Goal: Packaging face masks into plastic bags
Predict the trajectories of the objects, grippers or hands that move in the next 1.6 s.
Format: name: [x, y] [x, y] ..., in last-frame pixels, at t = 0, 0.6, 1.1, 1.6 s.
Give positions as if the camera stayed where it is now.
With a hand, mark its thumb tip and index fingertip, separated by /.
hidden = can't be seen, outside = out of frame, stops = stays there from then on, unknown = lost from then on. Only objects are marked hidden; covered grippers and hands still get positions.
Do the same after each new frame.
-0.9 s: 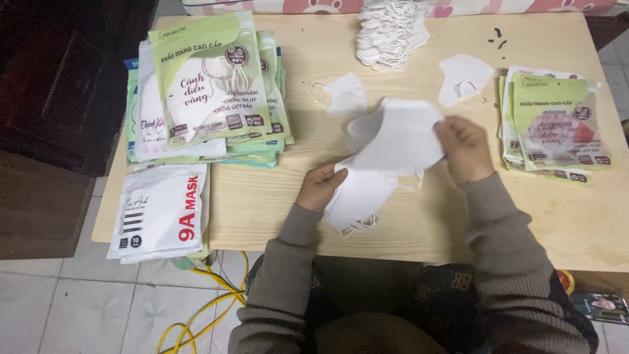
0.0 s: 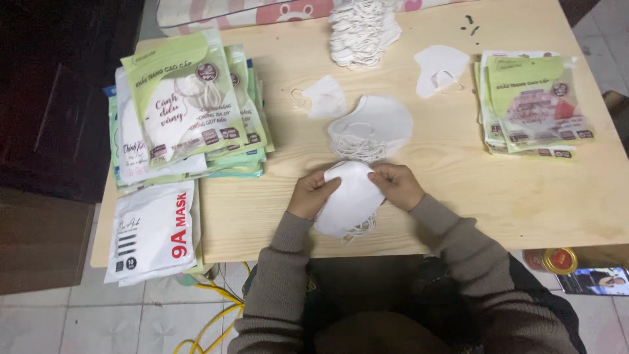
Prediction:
stack of white face masks: [348, 202] [350, 218] [353, 205] [350, 200]
left hand: [342, 179]/[341, 175] [332, 189]/[335, 180] [311, 182]/[334, 191] [329, 182]/[358, 185]
right hand: [370, 178]/[366, 177] [361, 212]/[358, 188] [359, 203]/[359, 193] [366, 181]/[360, 169]

